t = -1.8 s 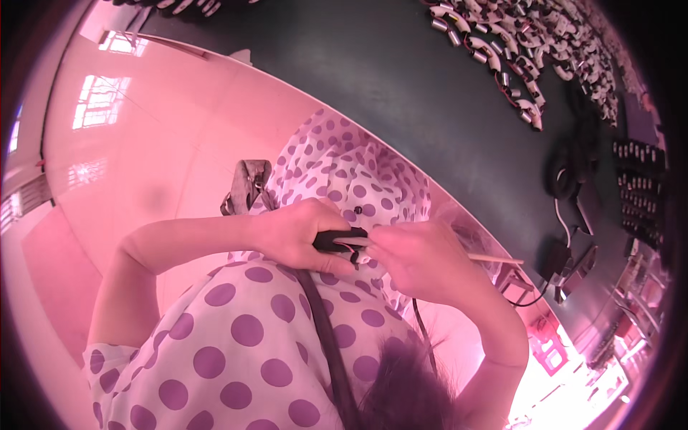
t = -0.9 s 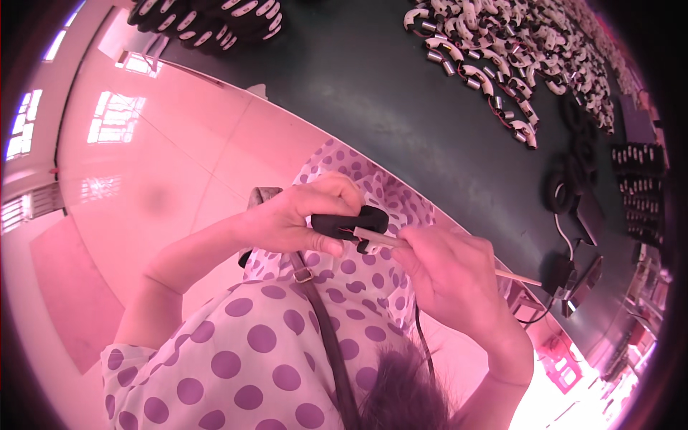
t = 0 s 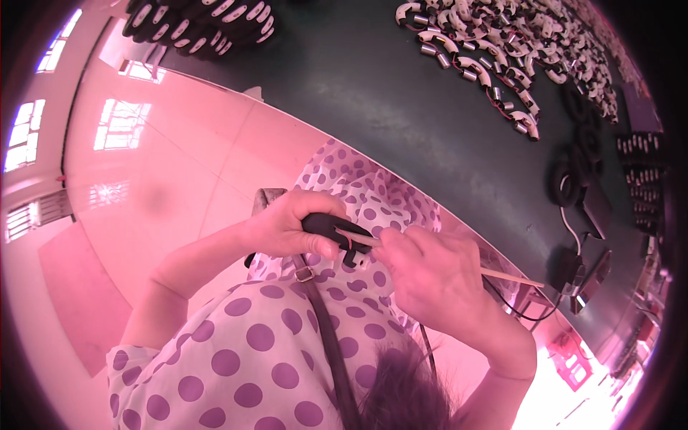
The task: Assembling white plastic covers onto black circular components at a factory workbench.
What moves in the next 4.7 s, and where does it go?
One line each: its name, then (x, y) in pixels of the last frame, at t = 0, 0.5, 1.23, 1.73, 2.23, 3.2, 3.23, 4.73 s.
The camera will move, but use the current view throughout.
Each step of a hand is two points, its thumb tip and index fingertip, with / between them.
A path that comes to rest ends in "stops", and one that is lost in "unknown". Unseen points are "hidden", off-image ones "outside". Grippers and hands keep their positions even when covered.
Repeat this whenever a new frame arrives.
black rubber ring: (335, 230) (337, 257) (337, 253) (337, 248) (338, 227) (334, 254) (335, 254) (341, 242)
white curved cover with wired parts: (360, 260) (357, 279) hidden hidden (355, 250) hidden hidden (368, 269)
thin wooden stick: (441, 259) (442, 277) (461, 284) (455, 283) (451, 269) (457, 279) (458, 281) (427, 266)
left hand: (330, 259)/(332, 231) (342, 279)/(337, 255) (342, 265)/(346, 256) (339, 256)/(342, 249) (337, 250)/(351, 232) (341, 264)/(338, 252) (341, 263)/(338, 252) (343, 271)/(337, 248)
right hand: (390, 252)/(398, 250) (386, 278)/(387, 272) (370, 284)/(379, 279) (370, 273)/(378, 269) (374, 254)/(382, 257) (368, 274)/(372, 273) (368, 275)/(373, 273) (383, 258)/(397, 261)

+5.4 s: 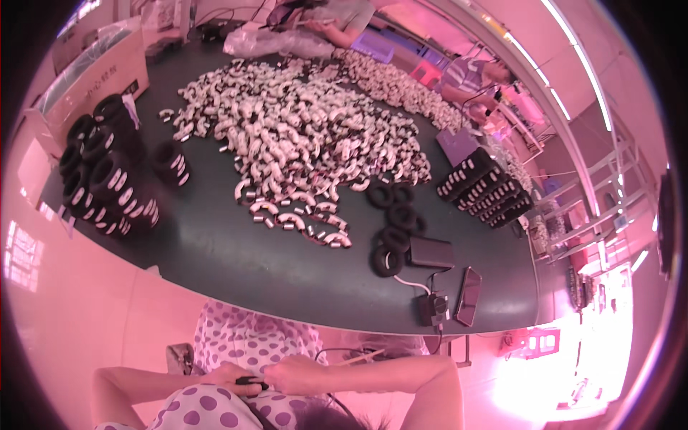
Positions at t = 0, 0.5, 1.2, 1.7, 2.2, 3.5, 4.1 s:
black rubber ring: (249, 382) (250, 388) (251, 383) (242, 364) (247, 376) stops
thin wooden stick: (328, 367) (324, 367) (325, 366) (315, 357) (320, 364) stops
left hand: (259, 391)/(255, 390) (258, 397)/(253, 397) (262, 393)/(252, 394) (243, 376)/(248, 366) (253, 384)/(253, 382) (247, 383)/(251, 381) (253, 385)/(248, 385)
right hand: (277, 383)/(275, 381) (271, 387)/(274, 386) (268, 382)/(274, 381) (267, 368)/(274, 370) (269, 375)/(277, 375) (268, 378)/(276, 377) (264, 382)/(272, 381)

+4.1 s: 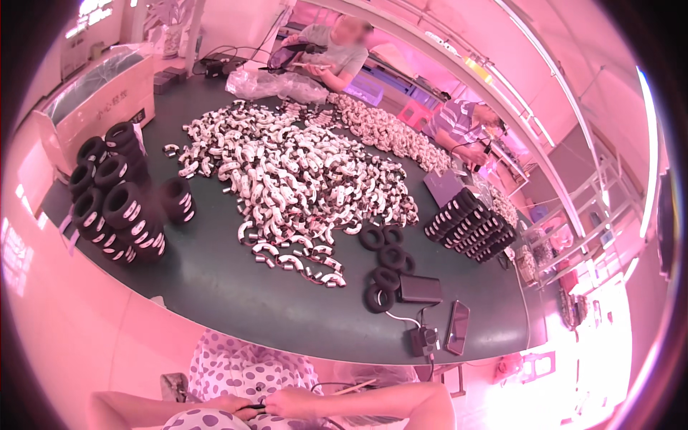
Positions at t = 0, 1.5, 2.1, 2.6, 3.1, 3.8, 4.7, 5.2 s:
black rubber ring: (252, 408) (251, 418) (241, 392) (251, 413) (245, 398) (226, 337) (257, 339) (250, 324)
white curved cover with wired parts: hidden hidden (256, 405) (266, 421) (262, 410) (248, 340) (265, 317) (288, 329)
thin wooden stick: (320, 398) (314, 398) (286, 385) (294, 402) (297, 385) (323, 306) (320, 299) (320, 299)
left hand: (255, 413)/(249, 414) (265, 428)/(253, 421) (247, 409)/(241, 393) (260, 425)/(247, 413) (257, 404)/(241, 404) (214, 341)/(229, 345) (261, 335)/(246, 314) (252, 331)/(248, 319)
right hand: (266, 410)/(274, 409) (272, 417)/(275, 415) (267, 392)/(279, 395) (272, 409)/(283, 412) (276, 391)/(286, 393) (306, 292)/(306, 283) (265, 316)/(258, 306) (275, 301)/(275, 289)

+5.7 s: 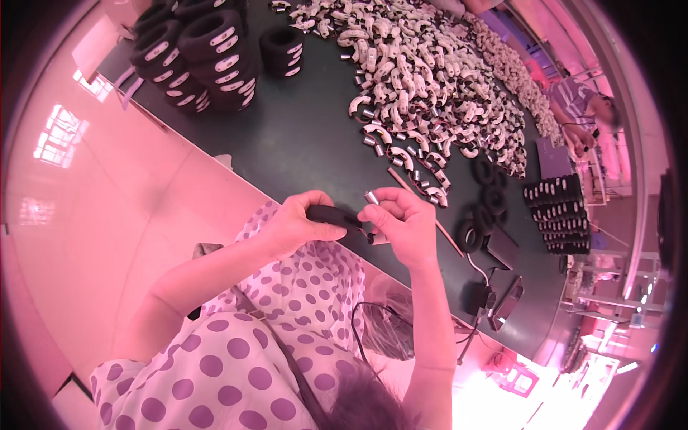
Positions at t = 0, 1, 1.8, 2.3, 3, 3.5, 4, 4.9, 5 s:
black rubber ring: (333, 217) (331, 214) (340, 223) (333, 232) (338, 243) (320, 243) (311, 253) (306, 286) (306, 291)
white curved cover with wired parts: (380, 238) hidden hidden hidden (367, 231) (344, 230) (334, 240) (324, 272) (323, 280)
thin wooden stick: (427, 212) (427, 212) (427, 212) (427, 212) (427, 212) (422, 214) (393, 279) (368, 299) (367, 302)
left hand: (336, 232)/(330, 214) (340, 232)/(328, 213) (350, 240)/(345, 220) (346, 253)/(340, 232) (346, 262)/(341, 240) (330, 266)/(326, 242) (318, 273)/(323, 248) (312, 305)/(307, 287) (313, 310)/(308, 292)
right hand: (372, 207)/(373, 189) (371, 226)/(373, 212) (372, 233)/(374, 225) (361, 238)/(362, 230) (363, 222)/(365, 207) (407, 194)/(412, 188) (377, 267)/(376, 261) (340, 295)/(345, 291) (338, 299)/(344, 298)

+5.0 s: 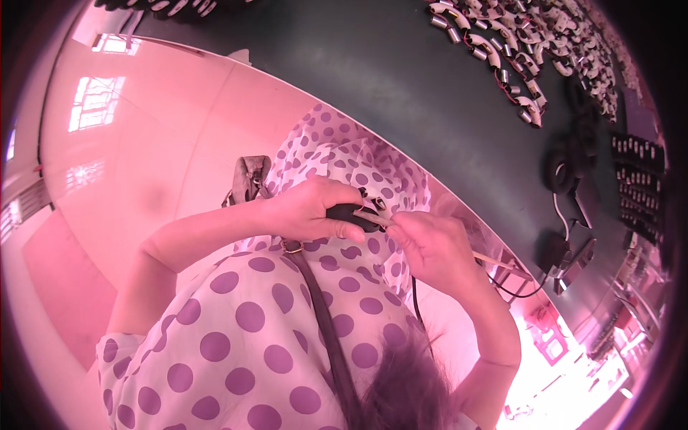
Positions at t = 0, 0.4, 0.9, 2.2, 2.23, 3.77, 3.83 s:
black rubber ring: (353, 216) (347, 230) (348, 231) (340, 233) (339, 232) (338, 220) (339, 219)
white curved cover with wired parts: (376, 202) (370, 213) (370, 213) (359, 211) stops
thin wooden stick: (432, 240) (432, 249) (427, 253) (429, 258) stops
left hand: (359, 243)/(356, 216) (352, 260)/(356, 233) (354, 262)/(354, 236) (339, 262)/(342, 236) (339, 263)/(342, 236) (341, 241)/(349, 216) (341, 241)/(341, 221)
right hand: (394, 230)/(402, 229) (389, 242)/(398, 245) (386, 244)/(393, 244) (384, 256)/(387, 245) (385, 257)/(387, 246) (373, 243)/(380, 244) (373, 245)/(380, 246)

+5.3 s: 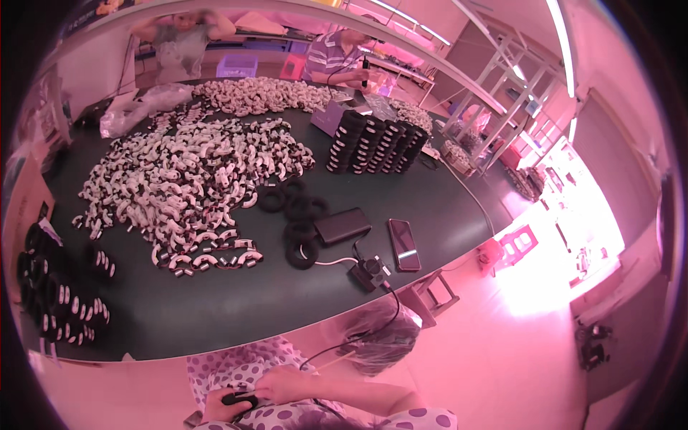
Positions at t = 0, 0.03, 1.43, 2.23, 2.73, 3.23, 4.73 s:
black rubber ring: (240, 400) (239, 401) (231, 394) (248, 413) (253, 418) (246, 416) (260, 419)
white curved cover with wired parts: (241, 389) (240, 390) (230, 375) (244, 396) (249, 402) (240, 397) (255, 405)
thin wooden stick: (292, 376) (292, 376) (276, 366) (291, 384) (297, 387) (286, 388) (296, 390)
left hand: (249, 405)/(242, 398) (249, 405)/(242, 398) (244, 405)/(237, 394) (259, 420)/(253, 416) (267, 426)/(256, 426) (260, 429)/(255, 420) (272, 425)/(264, 425)
right hand: (260, 395)/(266, 395) (260, 395)/(266, 395) (255, 381)/(259, 378) (274, 403)/(275, 399) (281, 408)/(279, 406) (272, 405)/(273, 404) (273, 415)/(277, 409)

